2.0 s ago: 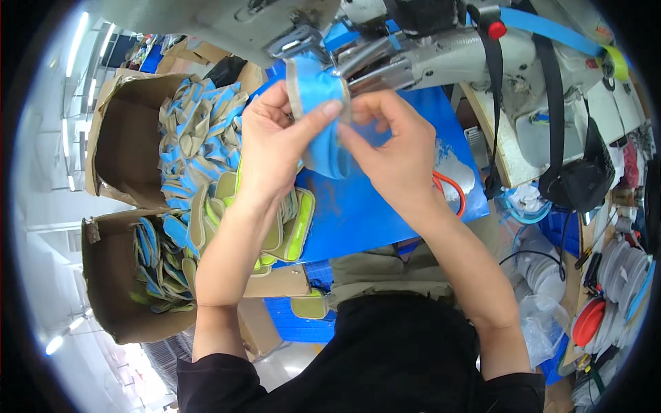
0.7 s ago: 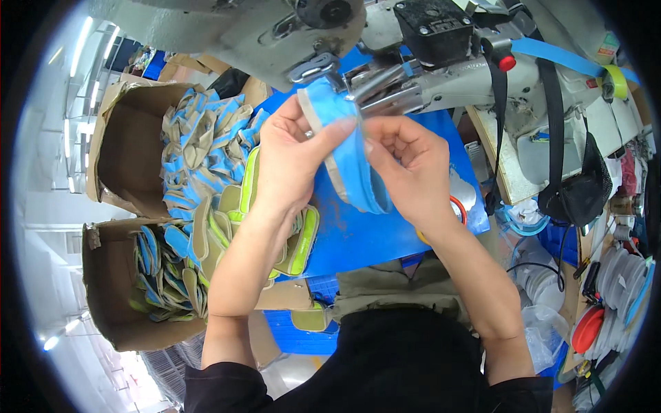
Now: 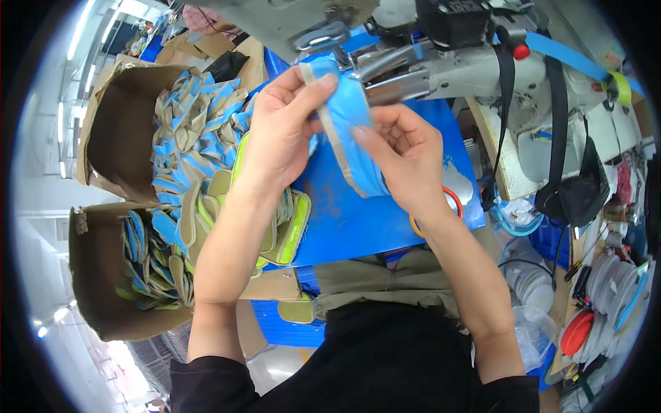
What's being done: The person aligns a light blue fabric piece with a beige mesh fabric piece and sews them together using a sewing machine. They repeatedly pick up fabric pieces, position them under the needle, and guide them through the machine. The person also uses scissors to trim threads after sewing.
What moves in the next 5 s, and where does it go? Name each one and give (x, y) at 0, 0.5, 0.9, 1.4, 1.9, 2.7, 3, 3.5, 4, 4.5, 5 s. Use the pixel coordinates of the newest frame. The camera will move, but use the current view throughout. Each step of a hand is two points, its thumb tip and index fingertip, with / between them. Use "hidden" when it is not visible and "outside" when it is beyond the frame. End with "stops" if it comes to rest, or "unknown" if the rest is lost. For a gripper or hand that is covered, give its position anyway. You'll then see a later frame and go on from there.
blue and green mesh pouch: (346, 124) (358, 150) (358, 148) (356, 155) (360, 148) (356, 137) (349, 139) (361, 153) (353, 134) (351, 108) (354, 91)
left hand: (327, 79)/(334, 72) (324, 71)/(328, 62) (337, 114)/(335, 95) (341, 102)/(337, 81) (348, 116)/(339, 93) (400, 207)/(400, 187) (378, 187)/(377, 183) (338, 92)/(344, 92) (345, 89)/(341, 79) (339, 77)/(335, 68) (333, 60)/(350, 65)
right hand: (357, 133)/(360, 121) (362, 124)/(359, 114) (363, 146)/(367, 120) (373, 149)/(363, 128) (374, 126)/(362, 115) (432, 101)/(418, 107) (359, 120)/(353, 109) (369, 133)/(358, 118) (372, 120)/(358, 110) (392, 110)/(390, 105) unknown

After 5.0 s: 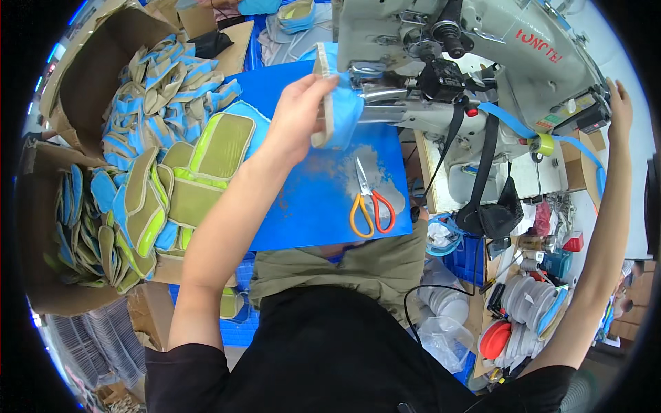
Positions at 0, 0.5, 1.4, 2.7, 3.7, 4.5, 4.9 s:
blue and green mesh pouch: (339, 105) (324, 107) (304, 155) (314, 223) (319, 238) (317, 127) (278, 17)
left hand: (334, 79)/(341, 85) (315, 102)/(318, 105) (282, 149)/(288, 142) (328, 239)/(328, 216) (254, 246)/(251, 233) (242, 150)/(240, 137) (249, 162)/(249, 155)
right hand: (612, 78)/(614, 80) (613, 101)/(604, 95) (363, 229)/(368, 198) (340, 198)/(342, 191) (345, 215)/(347, 212) (381, 195)/(371, 194) (375, 217)/(378, 210)

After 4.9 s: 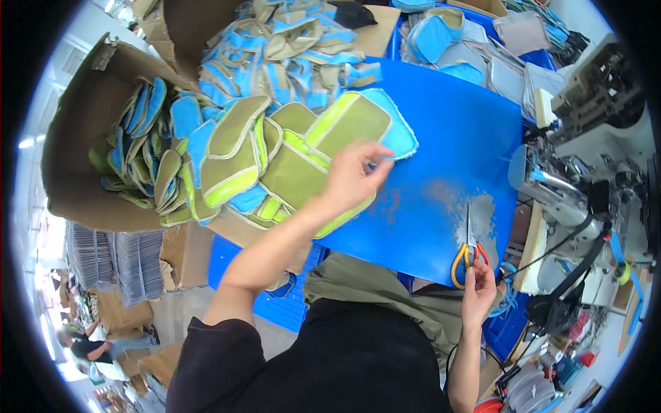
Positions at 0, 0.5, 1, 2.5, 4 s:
blue and beige zippered fabric loop: hidden (285, 48) (341, 54) (422, 240) (445, 259)
left hand: (389, 164)/(390, 156) (271, 62)/(270, 54) (316, 35)/(295, 41) (398, 120)/(425, 132) (455, 232)/(464, 227)
right hand: (471, 270)/(475, 264) (467, 264)/(472, 257) (456, 257)/(462, 246) (427, 316)/(437, 311) (448, 280)/(460, 266)

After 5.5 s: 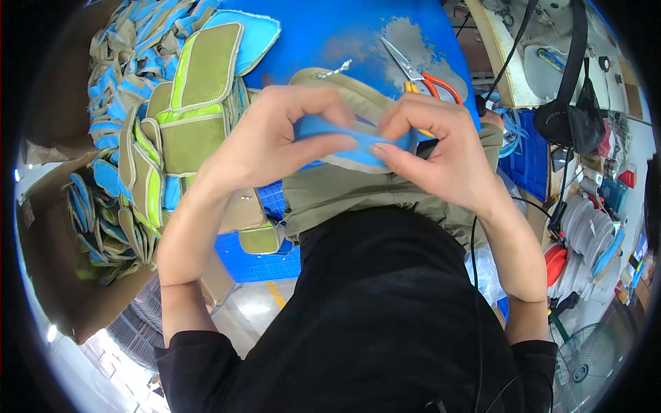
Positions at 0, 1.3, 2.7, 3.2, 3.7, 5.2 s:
blue and beige zippered fabric loop: (351, 129) (341, 147) (361, 195) (318, 131) (338, 130) (365, 151)
green mesh fabric panel: (207, 66) (207, 66) (212, 78) (270, 106) (313, 65) (313, 124)
left hand: (347, 145)/(338, 138) (332, 137)/(310, 115) (208, 22)/(203, 24) (202, 72)/(219, 99) (230, 73)/(278, 83) (267, 72)/(305, 80)
right hand: (383, 150)/(393, 144) (367, 149)/(375, 145) (377, 255)/(364, 257) (360, 117)/(360, 104) (381, 122)/(386, 108) (379, 115)/(384, 107)

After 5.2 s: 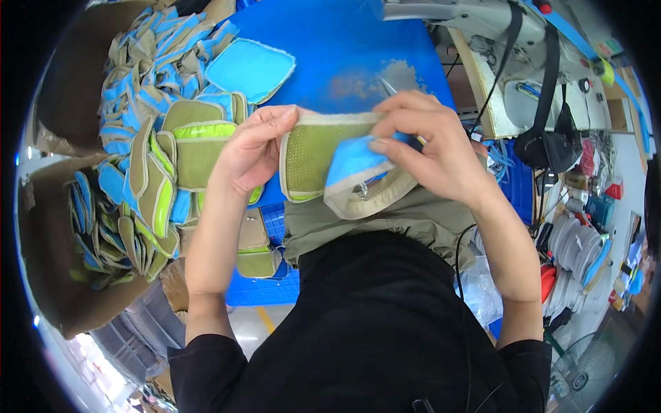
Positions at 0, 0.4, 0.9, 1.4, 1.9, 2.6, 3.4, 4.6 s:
blue and beige zippered fabric loop: (367, 176) (362, 177) (363, 180) (355, 176) (350, 163) (361, 176) (353, 171) (348, 42)
green mesh fabric panel: (325, 153) (328, 143) (326, 140) (358, 112) (367, 131) (369, 147) (363, 138) (413, 99)
left hand: (288, 106)/(318, 116) (281, 114)/(298, 120) (268, 107)/(281, 118) (343, 137)/(355, 142) (341, 133)/(333, 129) (337, 151)/(322, 154) (332, 136)/(315, 135) outside
right hand: (378, 147)/(382, 141) (384, 162)/(387, 153) (386, 167)/(390, 157) (386, 165)/(389, 155) (385, 171)/(386, 161) (396, 165)/(413, 167) (387, 166)/(376, 158) (400, 25)/(378, 25)

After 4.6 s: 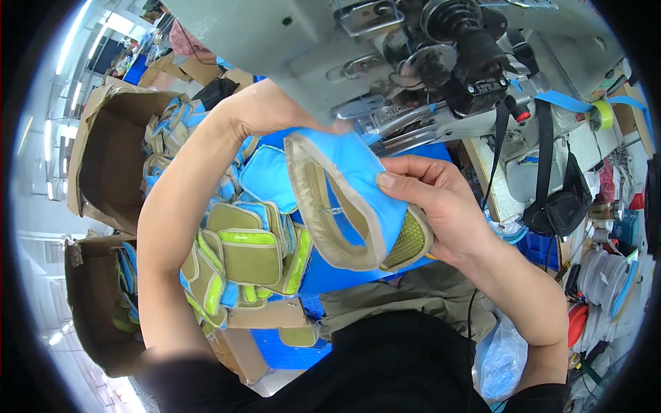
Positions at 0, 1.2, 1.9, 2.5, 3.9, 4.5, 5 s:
blue and beige zippered fabric loop: (346, 196) (344, 178) (353, 170) (334, 126) (378, 228) (342, 200) (360, 176)
green mesh fabric panel: (405, 235) (387, 215) (389, 215) (384, 179) (403, 183) (377, 175) hidden
left hand: (346, 136)/(361, 89) (340, 67)/(340, 50) (376, 151)/(372, 143) (393, 140)/(372, 133) (361, 177)/(366, 156) (347, 170)/(337, 157) (384, 193)/(388, 183)
right hand: (384, 179)/(370, 173) (381, 154)/(373, 150) (391, 170)/(377, 161) (422, 155)/(401, 148) (396, 267)/(404, 284) (379, 187)/(385, 167) (381, 195)/(386, 185)

